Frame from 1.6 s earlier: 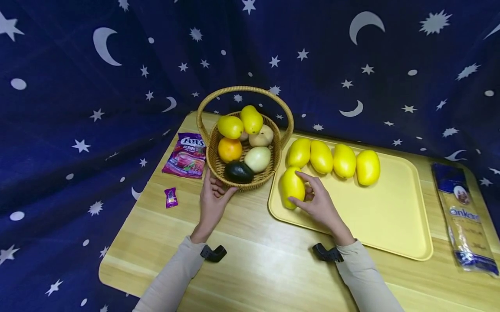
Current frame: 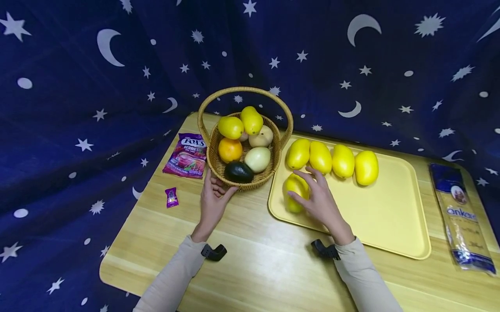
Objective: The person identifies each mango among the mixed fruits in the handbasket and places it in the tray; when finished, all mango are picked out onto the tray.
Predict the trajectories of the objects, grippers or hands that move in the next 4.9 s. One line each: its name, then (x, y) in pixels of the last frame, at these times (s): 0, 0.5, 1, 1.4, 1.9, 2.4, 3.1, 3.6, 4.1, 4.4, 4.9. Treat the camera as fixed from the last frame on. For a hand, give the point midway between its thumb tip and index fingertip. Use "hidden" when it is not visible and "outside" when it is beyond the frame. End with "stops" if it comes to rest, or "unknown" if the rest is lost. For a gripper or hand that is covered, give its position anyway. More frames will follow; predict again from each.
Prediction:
yellow mango: (252, 120) (252, 120) (252, 120) (251, 119) (250, 120) (250, 119) (257, 121) (266, 139) (296, 163) (313, 177) (324, 191)
right hand: (297, 184) (265, 154) (258, 139) (254, 126) (249, 123) (249, 123) (257, 129) (269, 151) (301, 177) (319, 190) (329, 202)

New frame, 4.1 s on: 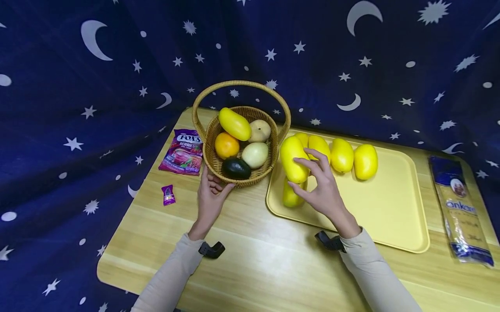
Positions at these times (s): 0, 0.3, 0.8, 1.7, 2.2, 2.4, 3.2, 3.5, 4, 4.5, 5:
yellow mango: (294, 159) (311, 174) (323, 187) (321, 190) (326, 188) stops
right hand: (300, 174) (317, 187) (328, 199) (327, 196) (300, 181) (280, 169) (251, 138) (248, 129) (241, 126) stops

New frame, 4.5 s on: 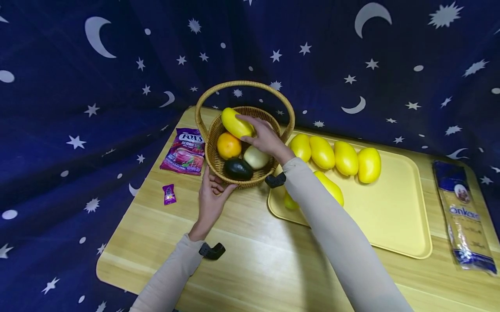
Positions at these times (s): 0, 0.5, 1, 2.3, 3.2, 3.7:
yellow mango: (237, 124) (239, 126) (243, 126) (281, 160) (361, 187) (354, 199)
right hand: (242, 126) (243, 129) (247, 129) (292, 172) (371, 197) (364, 205)

